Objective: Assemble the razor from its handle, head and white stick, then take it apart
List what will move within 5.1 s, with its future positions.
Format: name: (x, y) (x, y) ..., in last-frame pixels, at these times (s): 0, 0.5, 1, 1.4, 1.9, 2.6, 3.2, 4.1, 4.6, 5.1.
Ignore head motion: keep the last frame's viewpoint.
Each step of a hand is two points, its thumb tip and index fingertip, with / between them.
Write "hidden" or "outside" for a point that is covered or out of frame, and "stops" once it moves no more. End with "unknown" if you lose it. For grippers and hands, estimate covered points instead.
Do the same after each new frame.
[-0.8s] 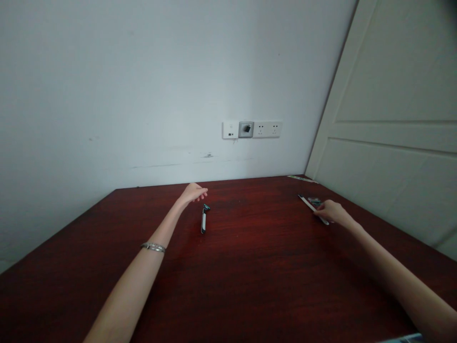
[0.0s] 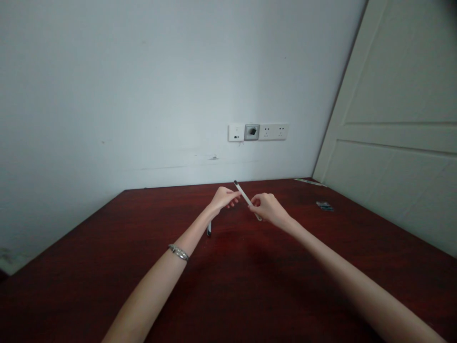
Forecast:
long white stick: (248, 200) (240, 202) (230, 218) (226, 231) stops
clear pack of razor heads: (325, 206) (325, 206) (325, 206) (325, 206) (325, 206) (325, 205) (315, 200) (237, 215) stops
left hand: (241, 192)/(240, 200) (242, 195)/(237, 201) (231, 207)/(227, 210) (227, 221)/(224, 223) (228, 221)/(223, 222) (247, 215)/(243, 223) (239, 205)/(237, 213) (207, 197)/(209, 202) (204, 196)/(206, 201) (200, 199)/(202, 203)
right hand: (252, 206)/(251, 208) (242, 212)/(244, 213) (243, 207)/(246, 210) (263, 201)/(265, 206) (297, 192)/(299, 196) (319, 206)/(336, 198) (311, 200)/(323, 193) (233, 219)/(240, 204) (233, 221)/(236, 204) (236, 221)/(233, 205)

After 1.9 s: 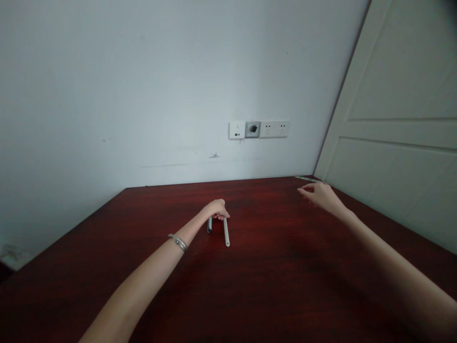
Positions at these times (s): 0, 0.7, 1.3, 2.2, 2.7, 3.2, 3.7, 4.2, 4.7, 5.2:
clear pack of razor heads: (326, 203) (326, 203) (316, 197) (237, 213) stops
left hand: (228, 219)/(223, 220) (248, 213)/(243, 220) (240, 202)/(238, 210) (208, 195)/(209, 200) (205, 194)/(206, 199) (201, 197)/(203, 201) (199, 197)/(202, 202) (200, 198)/(203, 203) (201, 194)/(200, 197) (213, 213)/(206, 214)
right hand: (298, 190)/(300, 193) (320, 203)/(337, 196) (312, 197)/(324, 190) (234, 216)/(241, 202) (233, 218)/(237, 202) (236, 219)/(233, 202) (240, 205)/(240, 200) (248, 204)/(245, 202) stops

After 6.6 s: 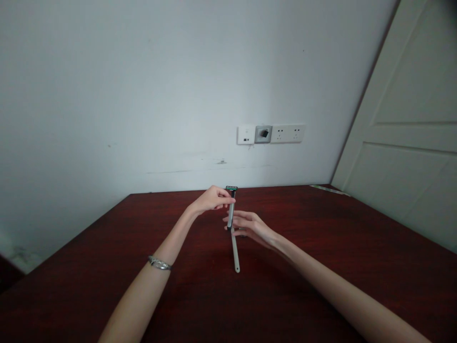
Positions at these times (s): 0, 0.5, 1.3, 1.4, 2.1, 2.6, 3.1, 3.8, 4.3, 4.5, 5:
silver and black razor: (231, 208) (235, 207) (237, 204) (237, 204) (237, 209) (236, 212) (226, 230) (223, 235) stops
left hand: (236, 201)/(231, 206) (236, 201)/(233, 207) (238, 200)/(235, 204) (238, 200)/(235, 204) (238, 204)/(235, 209) (222, 195)/(221, 201) (200, 189)/(199, 196) (195, 195)/(196, 202) (196, 196)/(196, 203) stops
right hand: (234, 222)/(227, 215) (234, 220)/(230, 214) (234, 219)/(238, 213) (234, 219)/(237, 214) (243, 197)/(232, 206) (240, 197)/(228, 205) (224, 210)/(220, 227) (220, 220)/(218, 229) stops

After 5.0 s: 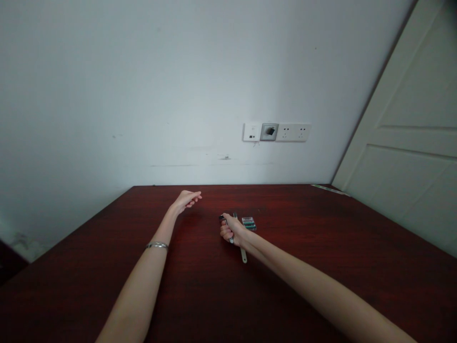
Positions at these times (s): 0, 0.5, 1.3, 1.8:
silver and black razor: (228, 227) (228, 222) (232, 210) (235, 210)
left hand: (202, 193)/(201, 199) (209, 207)/(208, 210) (230, 197)/(230, 200) (234, 199)/(234, 202)
right hand: (225, 215)/(225, 222) (225, 209)/(226, 219) (229, 205)/(232, 219) (232, 206)/(235, 220)

